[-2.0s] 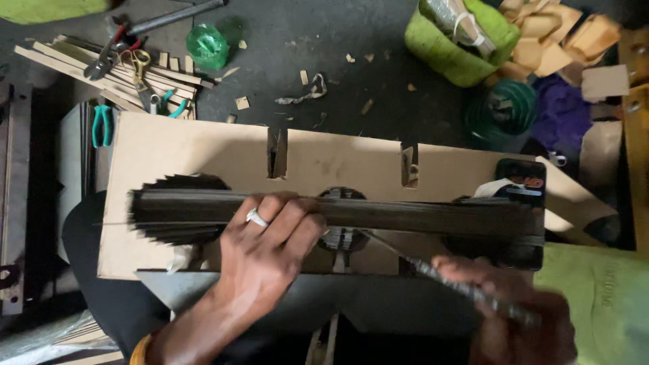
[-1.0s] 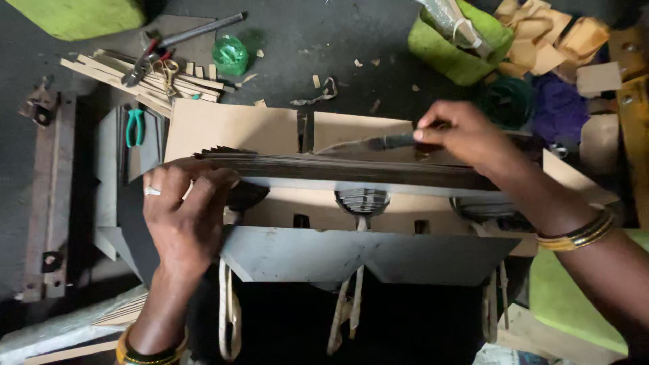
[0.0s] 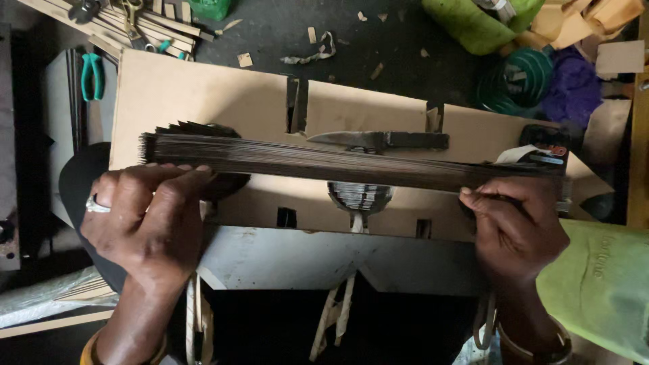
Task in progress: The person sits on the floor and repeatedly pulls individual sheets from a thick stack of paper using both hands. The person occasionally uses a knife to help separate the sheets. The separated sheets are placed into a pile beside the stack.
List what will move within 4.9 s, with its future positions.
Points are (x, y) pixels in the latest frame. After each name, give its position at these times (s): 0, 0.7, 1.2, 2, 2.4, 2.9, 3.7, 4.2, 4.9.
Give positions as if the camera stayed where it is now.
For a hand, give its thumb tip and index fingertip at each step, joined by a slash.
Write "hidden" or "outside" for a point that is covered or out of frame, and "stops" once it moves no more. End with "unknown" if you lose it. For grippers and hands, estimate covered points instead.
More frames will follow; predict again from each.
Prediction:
thin grey notched sheet: (353, 255) (353, 255) (353, 255) (357, 246) (356, 246) (371, 258) (437, 206) (422, 199) (377, 192)
left hand: (190, 176)/(204, 173) (210, 179)/(216, 163) (200, 180)/(215, 171) (338, 285)/(335, 224) (343, 282)/(334, 223) (291, 273)/(308, 237) (387, 198)/(429, 172) (393, 198)/(440, 171) (356, 206)/(371, 184)
right hand: (466, 194)/(471, 203) (466, 188)/(469, 205) (454, 196)/(460, 194) (380, 273)/(396, 224) (371, 269)/(396, 226) (482, 287)/(477, 259) (626, 205)/(599, 197) (609, 213)/(596, 201) (555, 218)/(556, 209)

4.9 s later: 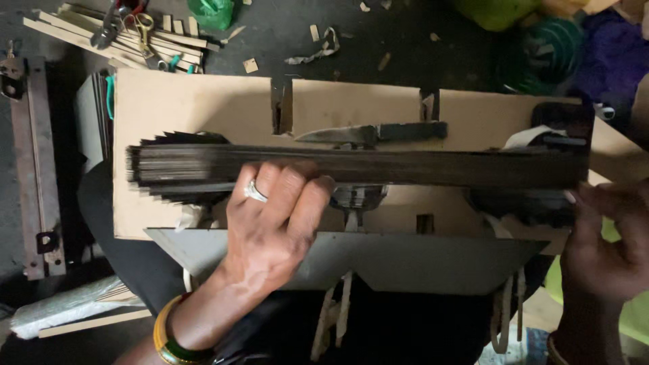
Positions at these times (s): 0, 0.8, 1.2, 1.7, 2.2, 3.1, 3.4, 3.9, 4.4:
thin grey notched sheet: (347, 255) (347, 255) (347, 255) (347, 255) (347, 255) (342, 243) (341, 246) (340, 242) (328, 242)
left hand: (316, 200)/(326, 176) (227, 196)/(238, 173) (223, 188)/(233, 170) (221, 201)/(229, 177) (232, 207)/(234, 172) (324, 286)/(312, 218) (324, 284)/(314, 221) (307, 275)/(318, 242) (162, 228)/(154, 215)
right hand: (565, 201)/(565, 191) (565, 207)/(559, 197) (535, 196)/(532, 200) (527, 191)/(521, 201) (506, 204)/(509, 207) (359, 278)/(380, 223) (359, 281)/(377, 228) (370, 284)/(399, 248) (437, 258)/(447, 235)

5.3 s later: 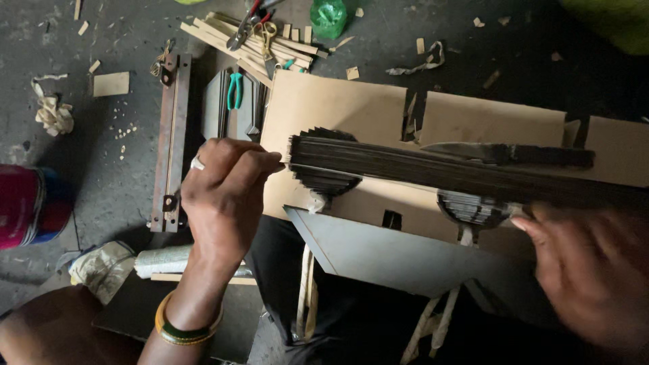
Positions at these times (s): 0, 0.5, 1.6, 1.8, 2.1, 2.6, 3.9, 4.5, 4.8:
thin grey notched sheet: (456, 195) (462, 195) (468, 197) (469, 198) (469, 203) (468, 198) (461, 190) (460, 190) hidden
left hand: (270, 160)/(276, 158) (278, 170)/(272, 166) (431, 208)/(445, 193) (428, 208)/(448, 193) (425, 206)/(441, 195) (324, 177)/(319, 168) (327, 180)/(336, 162) (325, 188)/(337, 173) (348, 211)/(347, 191)
right hand: (529, 243)/(534, 219) (541, 218)/(565, 218) (553, 215)/(561, 218) (552, 211)/(559, 223) (534, 213)/(550, 223) (587, 224)/(595, 220) (595, 213)/(594, 229) (592, 222)/(590, 221) (586, 241)/(605, 229)

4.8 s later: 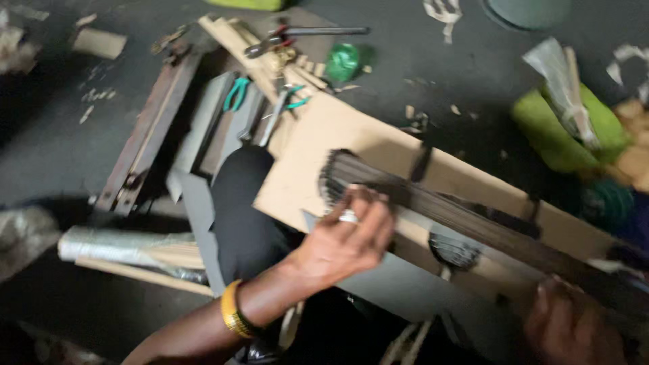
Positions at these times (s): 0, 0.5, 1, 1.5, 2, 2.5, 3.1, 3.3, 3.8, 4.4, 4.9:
thin grey notched sheet: (431, 298) (431, 298) (452, 286) (452, 292) (482, 287) (534, 263) (539, 266) (539, 270) (502, 246) (479, 241) (487, 240)
left hand: (371, 225)/(377, 207) (382, 221)/(392, 204) (423, 318)/(442, 252) (407, 306)/(434, 267) (414, 281)/(442, 263) (498, 242)/(535, 230) (515, 258)/(554, 247) (529, 259)/(579, 247) (481, 242)/(520, 227) (461, 239)/(482, 227) (392, 204)/(416, 196)
right hand: (543, 296)/(558, 289) (555, 308)/(575, 302) (459, 319)/(487, 282) (475, 323)/(509, 300) outside outside outside outside outside outside (648, 321)/(644, 327)

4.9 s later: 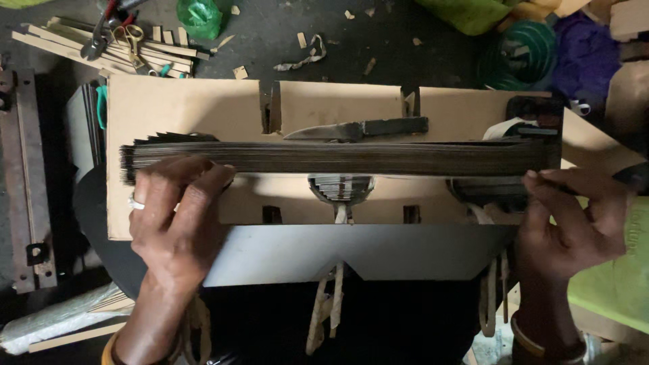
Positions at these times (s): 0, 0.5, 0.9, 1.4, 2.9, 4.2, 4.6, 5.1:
thin grey notched sheet: (340, 246) (340, 246) (340, 246) (340, 246) (342, 235) (329, 225) (332, 178) (334, 172)
left hand: (217, 183)/(225, 167) (205, 185)/(218, 168) (198, 185)/(212, 174) (198, 186)/(213, 177) (324, 275)/(312, 217) (130, 208)/(124, 205) (120, 175)/(109, 172) (121, 164)/(110, 165)
right hand: (531, 183)/(528, 191) (514, 181)/(510, 192) (505, 177)/(500, 189) (504, 177)/(498, 188) (360, 270)/(370, 219) (427, 258)/(431, 244) (415, 207)/(417, 193) (406, 205)/(411, 186)

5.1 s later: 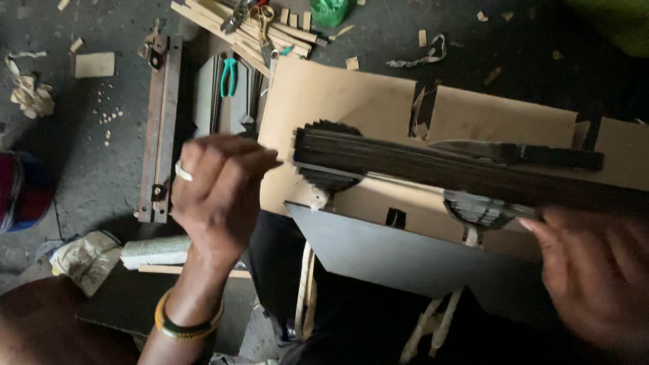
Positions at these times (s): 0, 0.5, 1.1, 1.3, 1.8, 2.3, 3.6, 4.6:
knife with dark handle: (515, 153) (515, 153) (515, 153) (515, 153) (515, 153) (515, 153) outside (613, 272)
thin grey notched sheet: (461, 195) (447, 238) (488, 199) (487, 202) (485, 204) (472, 207) (485, 205) (482, 204)
left hand: (276, 153)/(272, 154) (264, 183)/(262, 184) (272, 184)/(275, 171) (276, 187)/(281, 182) (265, 194)/(275, 190) (422, 217)/(437, 182) (442, 198)/(440, 191) (440, 198)/(440, 190)
right hand: (532, 246)/(545, 227) (540, 281)/(535, 265) (563, 226)/(578, 217) (561, 221)/(585, 224) (564, 223)/(582, 229) (557, 228)/(575, 223) outside (639, 344)/(630, 294)

